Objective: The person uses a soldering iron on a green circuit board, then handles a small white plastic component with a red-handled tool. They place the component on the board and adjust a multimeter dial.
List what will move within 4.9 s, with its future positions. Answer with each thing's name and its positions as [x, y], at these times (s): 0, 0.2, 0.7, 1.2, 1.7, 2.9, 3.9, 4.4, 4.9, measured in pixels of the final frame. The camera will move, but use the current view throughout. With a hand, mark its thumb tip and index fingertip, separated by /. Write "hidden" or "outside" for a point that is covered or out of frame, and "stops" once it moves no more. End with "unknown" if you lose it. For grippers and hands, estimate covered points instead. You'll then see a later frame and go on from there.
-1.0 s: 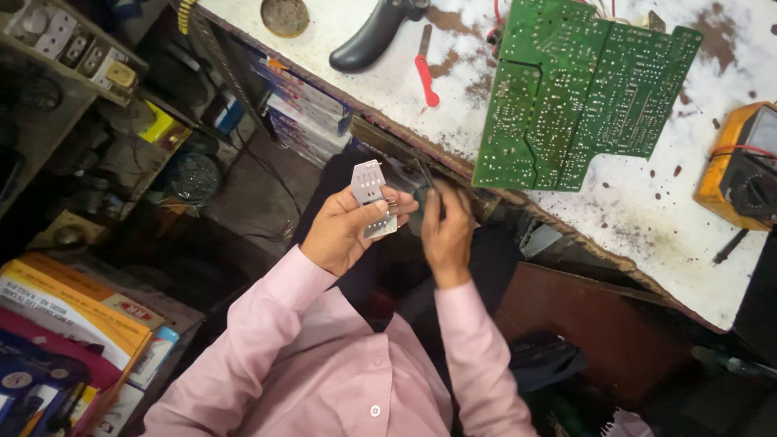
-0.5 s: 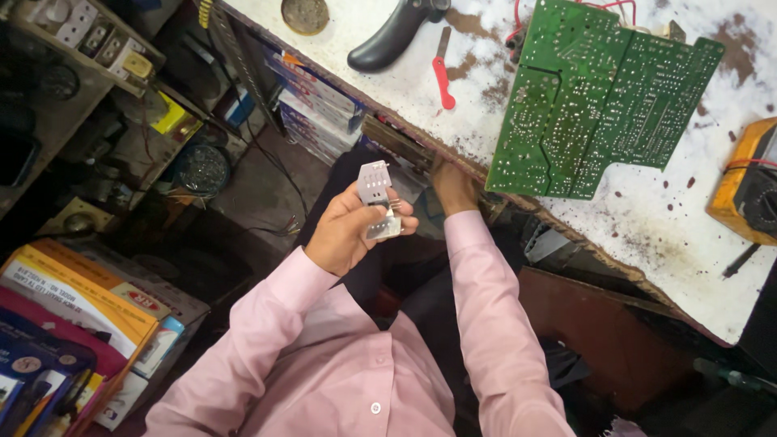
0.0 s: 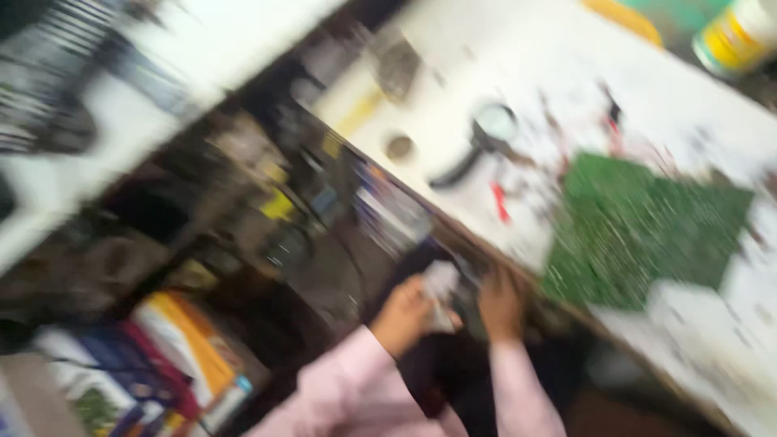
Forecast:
small white perforated component with black chip: [439, 291] [436, 299] [443, 306] [475, 349] [686, 374] [647, 325] stops
yellow analog multimeter: outside outside outside outside outside outside hidden hidden [664, 413]
green circuit board: [637, 231] [637, 231] [637, 231] [637, 231] [640, 241] [623, 224] stops
left hand: [444, 297]/[452, 281] [436, 296]/[439, 287] [434, 309]/[449, 290] [477, 359]/[479, 338] [523, 300]/[539, 309] [546, 364]/[544, 368] unknown
right hand: [486, 263]/[490, 251] [449, 273]/[447, 264] [437, 294]/[436, 279] [495, 353]/[493, 340] [703, 384]/[709, 369] outside unknown

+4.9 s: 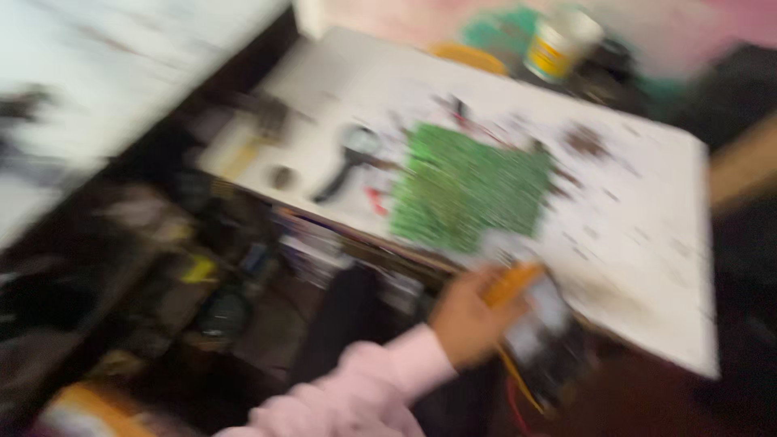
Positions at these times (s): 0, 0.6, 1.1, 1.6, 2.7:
yellow analog multimeter: [543, 334] [605, 338] [648, 306] [662, 288] [657, 286]
red test lead: [515, 407] [602, 393] [675, 382] [669, 363] [586, 408]
left hand: [528, 305]/[514, 280] [628, 285]/[607, 285] [641, 282]/[628, 266] [647, 276]/[648, 238] [512, 421]/[526, 413]
right hand: [507, 427]/[538, 390] [530, 420]/[653, 381] [612, 352]/[689, 360] [630, 333]/[716, 346] outside

